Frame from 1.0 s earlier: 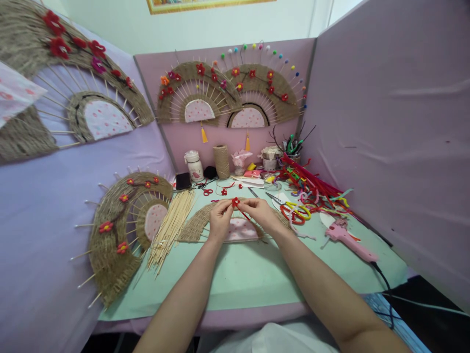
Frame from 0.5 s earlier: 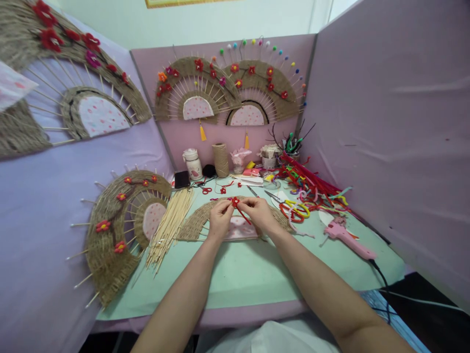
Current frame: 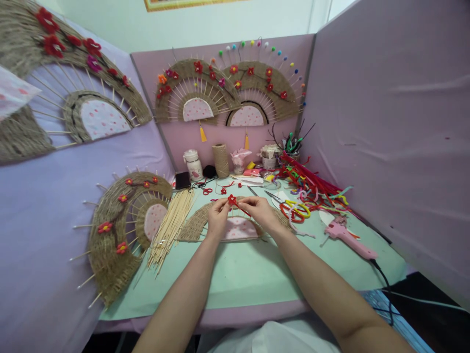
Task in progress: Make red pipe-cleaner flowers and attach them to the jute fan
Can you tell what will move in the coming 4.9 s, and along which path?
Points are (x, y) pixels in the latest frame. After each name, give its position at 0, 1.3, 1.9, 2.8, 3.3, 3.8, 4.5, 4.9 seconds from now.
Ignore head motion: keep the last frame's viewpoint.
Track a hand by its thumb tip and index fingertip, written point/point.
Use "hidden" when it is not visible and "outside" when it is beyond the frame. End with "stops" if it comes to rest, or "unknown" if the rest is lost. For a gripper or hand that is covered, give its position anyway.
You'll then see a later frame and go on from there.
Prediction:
red pipe-cleaner flower with stem: (233, 201) (235, 204) (230, 201) (234, 203) (238, 206) (240, 212) (236, 206) (235, 205)
left hand: (231, 202)/(233, 201) (235, 204)/(237, 203) (230, 201)/(231, 200) (233, 203)/(235, 202) (237, 206)/(240, 205) (241, 212)/(243, 213) (234, 207)/(237, 210) (235, 208)/(238, 209)

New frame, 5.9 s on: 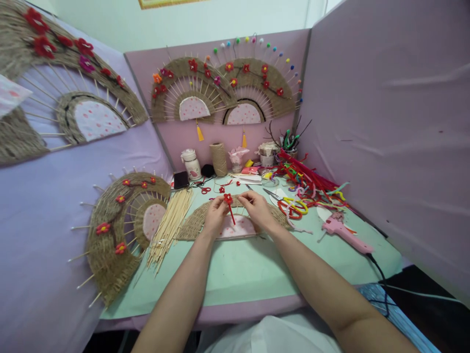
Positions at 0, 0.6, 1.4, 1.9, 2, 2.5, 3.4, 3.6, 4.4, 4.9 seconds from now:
red pipe-cleaner flower with stem: (228, 200) (233, 204) (238, 214) (234, 202) stops
left hand: (228, 200)/(228, 200) (234, 203)/(234, 202) (239, 214)/(242, 212) (234, 203)/(234, 202) (233, 203)/(234, 202) (233, 203)/(236, 202) stops
right hand: (241, 197)/(239, 199) (238, 199)/(236, 201) (239, 206)/(238, 210) (237, 203)/(233, 202) (238, 202)/(234, 202) (239, 201)/(236, 202) (239, 200)/(237, 204) (239, 201)/(240, 205) (240, 199)/(239, 198) (239, 200)/(236, 203)

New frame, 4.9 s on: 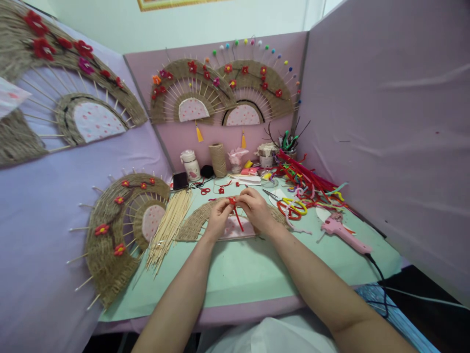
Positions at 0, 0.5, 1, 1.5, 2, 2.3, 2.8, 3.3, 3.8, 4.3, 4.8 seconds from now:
red pipe-cleaner flower with stem: (233, 203) (233, 204) (233, 204) (233, 205) (238, 213) (238, 217) (231, 203) (234, 202) (233, 203) (233, 203) (229, 202)
left hand: (233, 205)/(236, 203) (233, 205)/(236, 205) (232, 204)/(235, 203) (233, 204)/(236, 205) (239, 214)/(241, 216) (240, 214)/(242, 219) (232, 204)/(234, 203) (233, 205)/(236, 202) (231, 205)/(233, 201) (232, 205)/(233, 201) (228, 201)/(229, 201)
right hand: (238, 201)/(235, 204) (239, 202)/(236, 204) (240, 198)/(236, 199) (238, 200)/(236, 203) (239, 208)/(236, 209) (238, 211)/(236, 213) (239, 198)/(235, 198) (236, 205)/(233, 207) (239, 204)/(234, 205) (239, 206)/(234, 208) (236, 202)/(234, 202)

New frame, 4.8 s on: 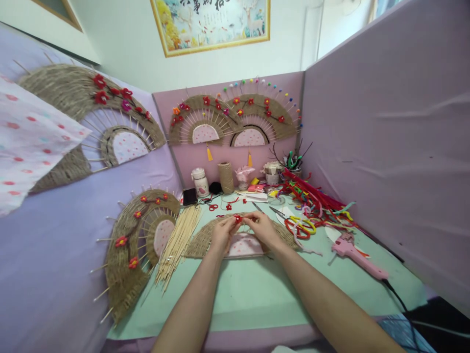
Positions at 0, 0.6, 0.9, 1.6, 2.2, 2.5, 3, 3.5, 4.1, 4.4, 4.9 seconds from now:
left hand: (237, 217)/(238, 217) (240, 219)/(241, 220) (240, 219)/(241, 221) (244, 225)/(244, 218) (240, 219)/(240, 219) stops

